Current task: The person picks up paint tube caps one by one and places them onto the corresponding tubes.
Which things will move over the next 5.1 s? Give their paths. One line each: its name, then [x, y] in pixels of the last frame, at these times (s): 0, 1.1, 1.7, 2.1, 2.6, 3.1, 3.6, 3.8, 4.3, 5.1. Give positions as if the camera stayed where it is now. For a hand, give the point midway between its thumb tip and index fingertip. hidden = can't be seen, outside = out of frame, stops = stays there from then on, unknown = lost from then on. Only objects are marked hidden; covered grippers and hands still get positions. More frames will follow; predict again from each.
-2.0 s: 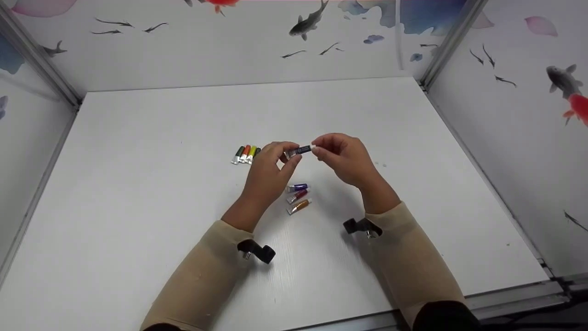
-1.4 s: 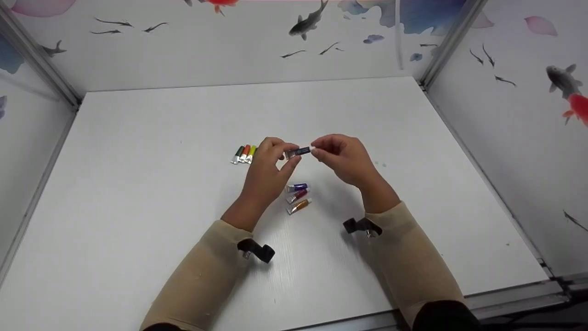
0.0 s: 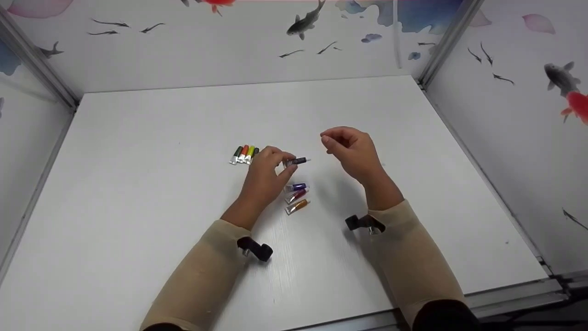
dark blue paint tube: [297, 162] [296, 171] [294, 176] stops
left hand: [301, 165] [299, 173] [298, 178] [297, 179] [297, 181] [298, 180] [295, 173] [293, 170] [269, 158] [260, 160]
right hand: [325, 139] [333, 134] [336, 133] [338, 133] unknown

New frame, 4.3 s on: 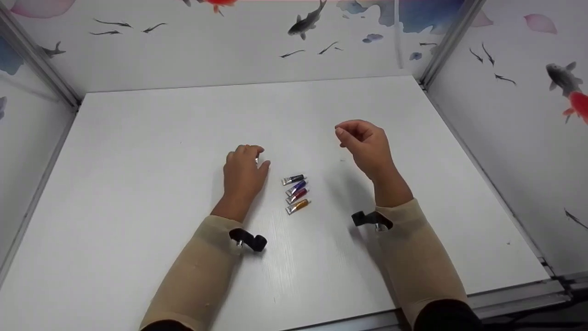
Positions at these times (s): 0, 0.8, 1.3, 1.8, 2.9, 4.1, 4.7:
right hand: [340, 132] [344, 130] [350, 130] [359, 130] [372, 140] [371, 158] [370, 163]

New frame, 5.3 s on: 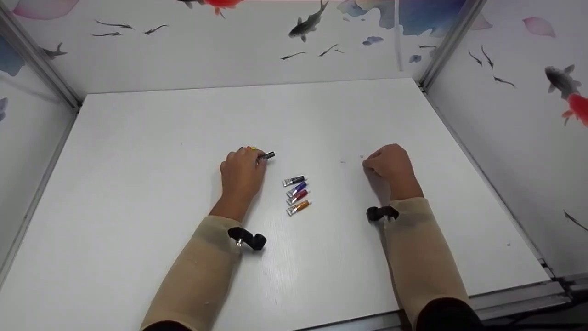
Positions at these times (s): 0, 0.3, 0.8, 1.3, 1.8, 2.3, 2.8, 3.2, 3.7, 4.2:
dark green paint tube: [266, 156] [268, 155] [270, 152] [273, 150] [277, 148] [282, 147] [283, 146] [284, 147] [287, 146] [291, 147]
small white tube cap: [364, 158] [362, 158] [358, 150] [352, 143] [343, 138] [334, 135] [324, 134] [320, 134] [314, 136] [309, 139]
left hand: [269, 159] [270, 159] [273, 156] [276, 154] [280, 151] [284, 150] [285, 150] [287, 149] [290, 149] [292, 149]
right hand: [371, 166] [371, 160] [364, 148] [357, 144] [347, 141] [339, 138] [329, 136] [325, 136] [318, 137] [314, 140]

